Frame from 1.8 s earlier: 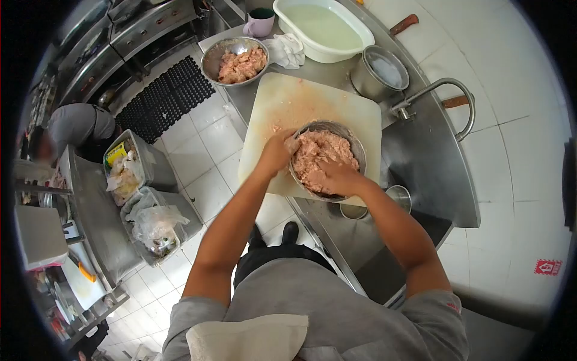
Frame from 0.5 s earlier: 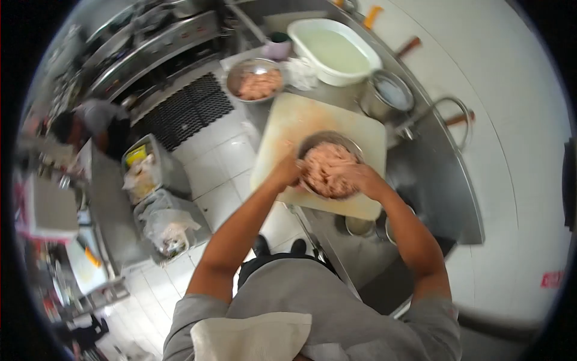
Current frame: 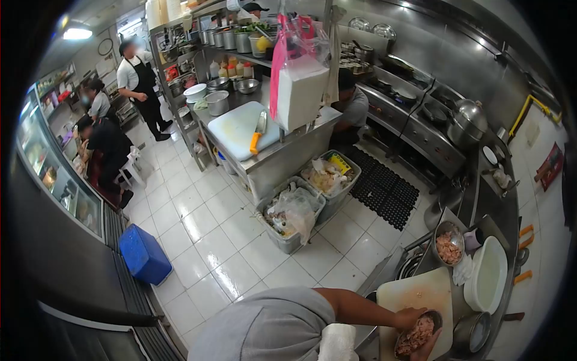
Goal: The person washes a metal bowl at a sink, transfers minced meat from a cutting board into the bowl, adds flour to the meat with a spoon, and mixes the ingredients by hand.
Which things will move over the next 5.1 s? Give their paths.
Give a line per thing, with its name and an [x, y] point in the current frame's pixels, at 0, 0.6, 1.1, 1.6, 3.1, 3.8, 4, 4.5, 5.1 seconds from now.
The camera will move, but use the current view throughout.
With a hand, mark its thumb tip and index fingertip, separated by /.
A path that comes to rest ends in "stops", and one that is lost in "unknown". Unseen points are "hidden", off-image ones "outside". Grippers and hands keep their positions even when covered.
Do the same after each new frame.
left hand: [411, 325]/[426, 307] [409, 317]/[415, 308] [393, 324]/[399, 318] [415, 324]/[440, 317] [417, 319]/[426, 308] [406, 326]/[418, 311] [409, 322]/[421, 310] [421, 318]/[426, 317] [406, 323]/[416, 309]
right hand: [435, 327]/[435, 319] [406, 341]/[412, 334] [426, 334]/[424, 326] [430, 340]/[423, 332] [455, 355]/[461, 346] [435, 335]/[436, 338] [446, 324]/[436, 320] [386, 341]/[403, 332] [444, 334]/[438, 331]

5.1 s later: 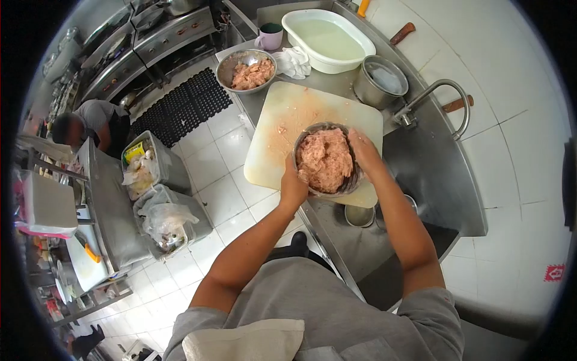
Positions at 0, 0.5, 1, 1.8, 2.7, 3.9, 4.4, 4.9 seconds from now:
metal mixing bowl: [327, 160] [334, 162] [334, 159] [326, 166] [327, 172] [339, 159] [348, 151] [328, 153]
lump of minced meat: [325, 160] [322, 166] [330, 159] [317, 174] [323, 173] [328, 166] [362, 170] hidden
left hand: [306, 167]/[294, 147] [310, 148]/[315, 142] [313, 163]/[304, 149] [303, 147]/[310, 135] [302, 176]/[297, 156] [309, 162]/[319, 130] [322, 153]/[327, 121] [301, 155]/[294, 137]
right hand: [350, 126]/[342, 128] [312, 171]/[307, 163] [324, 155]/[316, 154] [308, 174]/[307, 161] [332, 136]/[326, 140] [341, 154]/[341, 143] [394, 164]/[376, 147] [546, 255]/[547, 247]

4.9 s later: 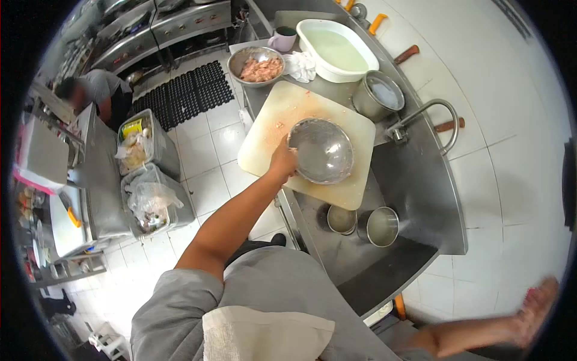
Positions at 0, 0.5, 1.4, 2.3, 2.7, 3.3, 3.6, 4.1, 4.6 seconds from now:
lump of minced meat: hidden [344, 130] [312, 153] [313, 153] [314, 154] [311, 157] [316, 158] [319, 157] [314, 157]
left hand: [294, 149]/[290, 132] [294, 150]/[288, 132] [295, 156]/[289, 139] [298, 158]/[290, 141] [298, 157]/[291, 145] [291, 154]/[283, 134] [294, 157]/[287, 138] [297, 159]/[288, 144] [296, 174]/[285, 143]
right hand: [528, 264]/[528, 257] [367, 139]/[361, 122] [318, 125]/[318, 125] [344, 158]/[348, 158] [335, 146]/[336, 137] [294, 143]/[294, 135] [313, 147]/[308, 138] [340, 128]/[325, 127] [346, 149]/[347, 139]

